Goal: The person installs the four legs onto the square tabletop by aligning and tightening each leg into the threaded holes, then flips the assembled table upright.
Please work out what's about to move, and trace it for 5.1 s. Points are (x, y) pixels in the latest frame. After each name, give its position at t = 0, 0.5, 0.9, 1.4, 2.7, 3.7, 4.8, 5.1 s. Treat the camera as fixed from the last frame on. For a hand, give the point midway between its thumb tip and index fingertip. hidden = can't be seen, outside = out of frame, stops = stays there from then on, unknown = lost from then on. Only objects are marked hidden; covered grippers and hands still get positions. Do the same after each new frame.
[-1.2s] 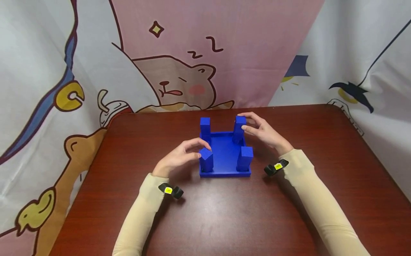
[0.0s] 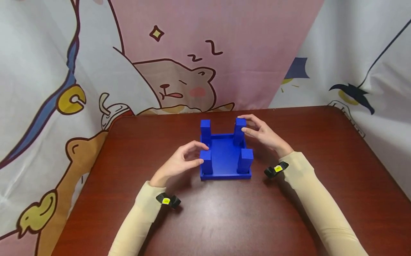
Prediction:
left hand: (210, 156) (210, 156) (212, 157) (210, 157) (199, 153) (203, 154) (206, 151) (207, 151)
right hand: (245, 124) (246, 124) (245, 123) (245, 124) (253, 136) (254, 148) (249, 148) (249, 147)

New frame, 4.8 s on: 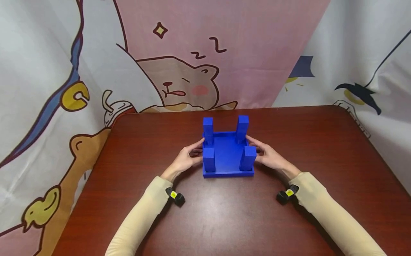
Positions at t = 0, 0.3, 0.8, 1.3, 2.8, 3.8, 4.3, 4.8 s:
blue square tabletop with legs: (227, 153) (227, 153) (228, 151) (227, 148) (226, 138) (230, 132) (233, 133) (231, 138)
left hand: (209, 149) (209, 149) (209, 148) (209, 146) (204, 133) (206, 134) (209, 142) (209, 154)
right hand: (252, 147) (252, 146) (253, 146) (254, 144) (257, 131) (260, 127) (262, 134) (261, 143)

